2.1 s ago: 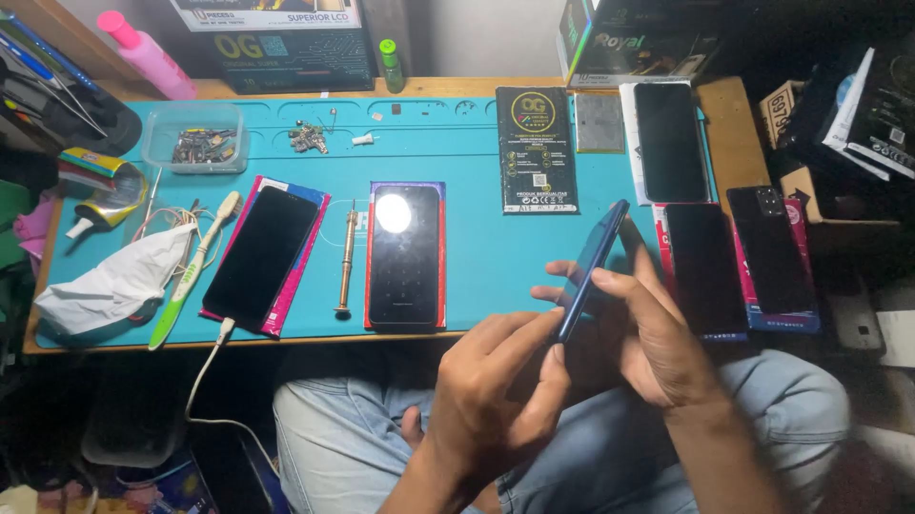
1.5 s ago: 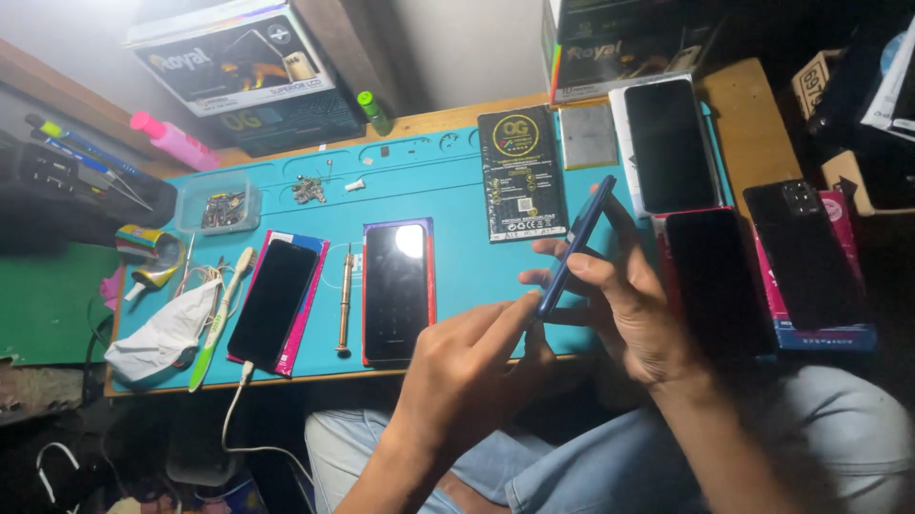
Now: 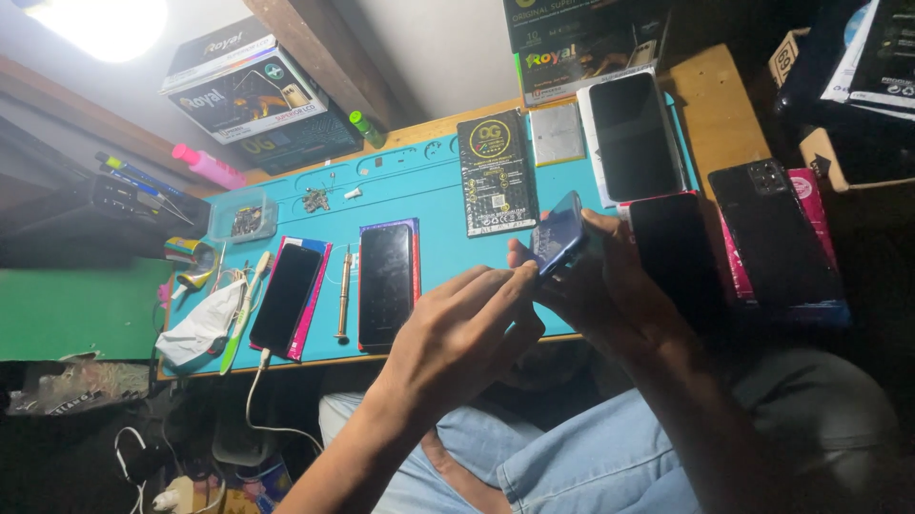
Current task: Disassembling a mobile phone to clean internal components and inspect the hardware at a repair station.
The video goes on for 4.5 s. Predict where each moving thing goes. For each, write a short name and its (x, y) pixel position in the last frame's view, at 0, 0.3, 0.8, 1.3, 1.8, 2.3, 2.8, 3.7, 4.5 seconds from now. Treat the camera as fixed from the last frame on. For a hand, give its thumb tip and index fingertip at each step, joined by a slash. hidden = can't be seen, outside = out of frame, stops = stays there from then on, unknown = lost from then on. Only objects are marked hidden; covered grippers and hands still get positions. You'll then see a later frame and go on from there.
blue phone body: (559, 240) (555, 242) (501, 250) (534, 261) (546, 257) (550, 246) (547, 233) (525, 248) (504, 276)
blue phone back cover: (556, 237) (553, 239) hidden hidden hidden hidden (542, 230) (522, 246) hidden
left hand: (535, 312)/(542, 274) (536, 301)/(544, 265) (437, 202)/(443, 205) (492, 230)/(497, 225) (517, 252)/(525, 249) (514, 261)/(516, 232) (527, 278)/(529, 269) (504, 273)/(498, 227) (512, 205)/(514, 199)
right hand: (584, 211)/(554, 226) (586, 205)/(538, 238) (512, 273)/(511, 226) (508, 275)/(527, 209) (525, 257)/(549, 204) (533, 254)/(552, 192) (561, 223)/(507, 235) (503, 284)/(546, 188) (489, 321)/(525, 197)

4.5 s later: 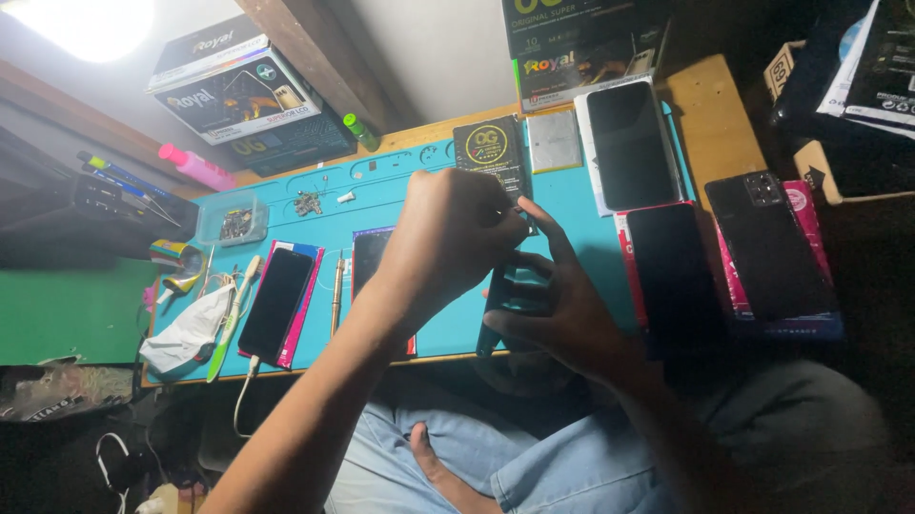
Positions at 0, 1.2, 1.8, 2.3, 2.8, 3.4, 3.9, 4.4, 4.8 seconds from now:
blue phone body: (499, 286) (483, 296) (468, 321) (539, 249) (549, 226) (541, 245) (594, 230) (580, 233) (588, 229)
blue phone back cover: hidden hidden hidden (534, 250) (546, 226) (496, 223) (471, 229) (481, 235) (484, 201)
left hand: (508, 214)/(510, 207) (497, 215)/(483, 214) (429, 271)/(417, 255) (520, 193)/(507, 203) (526, 284)/(519, 236) (483, 257)/(486, 232) (435, 255)/(470, 241) (444, 261)/(478, 250) (457, 227)/(476, 219)
right hand: (484, 331)/(521, 205) (472, 365)/(498, 222) (463, 385)/(482, 246) (529, 280)/(537, 214) (537, 273)/(537, 205) (539, 261)/(537, 220) (604, 234)/(587, 185) (590, 229)/(573, 189) (605, 222)/(577, 193)

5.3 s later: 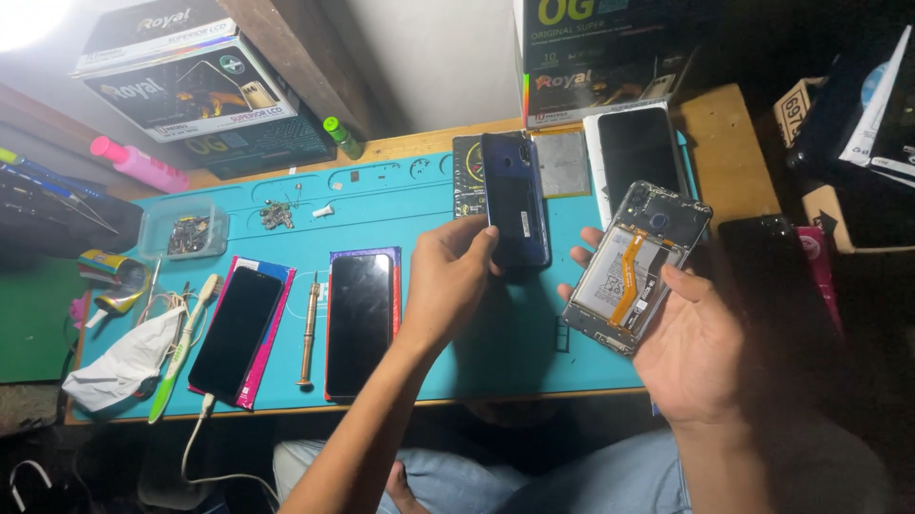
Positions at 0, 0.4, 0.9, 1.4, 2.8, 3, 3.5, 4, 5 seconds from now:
blue phone body: (636, 268) (637, 270) (623, 273) (599, 302) (570, 321) (570, 323) (569, 323) (596, 304) (516, 196)
left hand: (492, 228)/(495, 218) (489, 234)/(477, 220) (489, 255)/(479, 234) (511, 337)/(533, 341) (532, 310)/(538, 331) (531, 311)/(539, 330) (527, 315)/(536, 334) (442, 328)/(453, 321) (351, 374)/(335, 343)
right hand: (669, 268)/(625, 216) (667, 271)/(622, 220) (641, 272)/(607, 228) (609, 299)/(596, 248) (560, 317)/(546, 242) (559, 319)/(547, 242) (560, 322)/(546, 242) (578, 306)/(597, 218) (469, 225)/(523, 156)

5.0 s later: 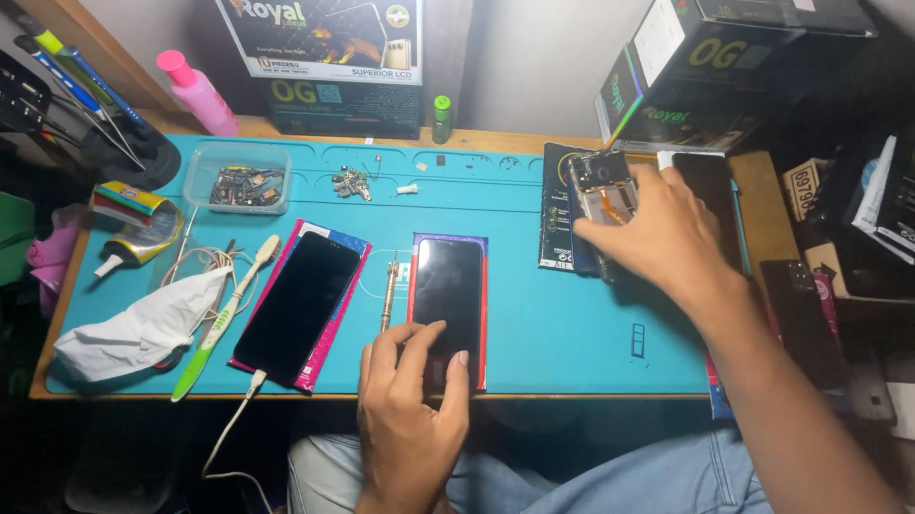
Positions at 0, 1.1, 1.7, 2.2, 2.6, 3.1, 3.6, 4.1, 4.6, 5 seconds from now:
blue phone body: (606, 207) (587, 213) (592, 221) (592, 221) (592, 221) (592, 221) (592, 221) hidden hidden hidden
black smartphone with purple lock screen: (448, 307) (451, 290) (452, 287) (490, 337) (445, 349) (418, 355) (418, 373) (304, 450) outside outside
left hand: (457, 357)/(442, 323) (479, 334)/(413, 286) (475, 331)/(417, 285) (557, 397)/(484, 286) (505, 415)/(425, 289) (410, 398)/(367, 302) (333, 427)/(277, 379) outside outside outside
right hand: (582, 224)/(626, 172) (563, 236)/(622, 174) (628, 361)/(637, 316) (545, 340)/(521, 291) (481, 354)/(476, 313) (468, 336)/(430, 325) (469, 352)/(431, 341) (346, 418)/(318, 412) outside outside/(138, 497)

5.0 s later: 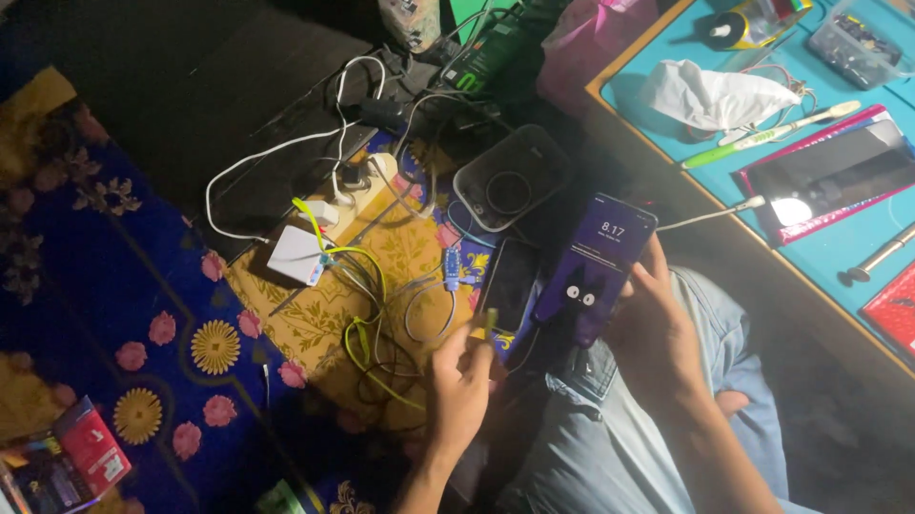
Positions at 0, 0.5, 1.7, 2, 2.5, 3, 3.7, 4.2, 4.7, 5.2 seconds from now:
black smartphone with purple lock screen: (595, 270) (577, 264) (573, 282) (577, 288) (580, 301) stops
neon yellow charging cable: (357, 336) (354, 342) (363, 340) (373, 335) (388, 336) (398, 339) stops
left hand: (484, 346)/(498, 317) (519, 348)/(527, 385) (540, 354)/(543, 391) (525, 332)/(525, 305) (532, 332)/(537, 310) stops
right hand: (630, 267)/(631, 213) (610, 257)/(645, 206) (619, 276)/(633, 220) (626, 284)/(620, 226) (642, 296)/(620, 245) stops

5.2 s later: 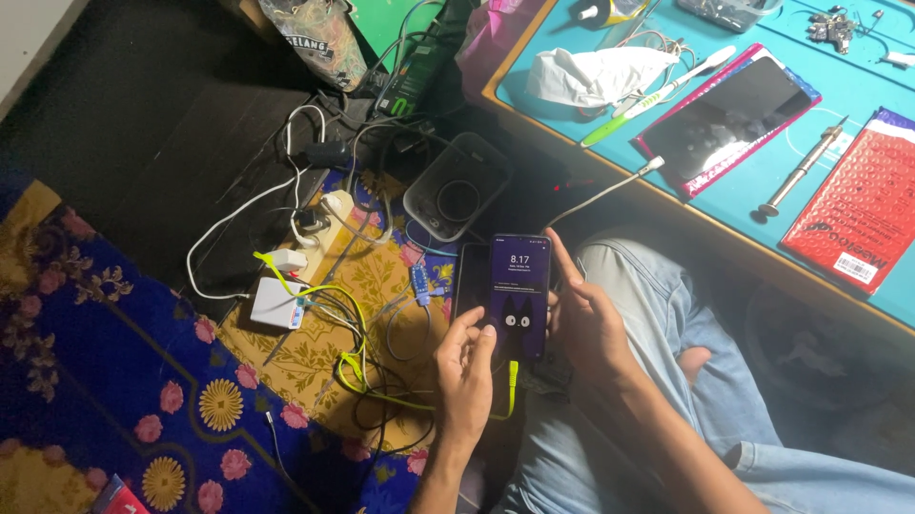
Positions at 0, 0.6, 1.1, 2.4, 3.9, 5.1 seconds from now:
left hand: (486, 328)/(487, 309) (486, 329)/(487, 310) (480, 329)/(488, 309) (478, 330)/(483, 315) (476, 323)/(480, 310) (541, 308)/(475, 257)
right hand: (571, 280)/(547, 232) (571, 280)/(540, 236) (573, 282)/(538, 245) (568, 283)/(532, 278) (570, 283)/(536, 281) (578, 279)/(544, 270)

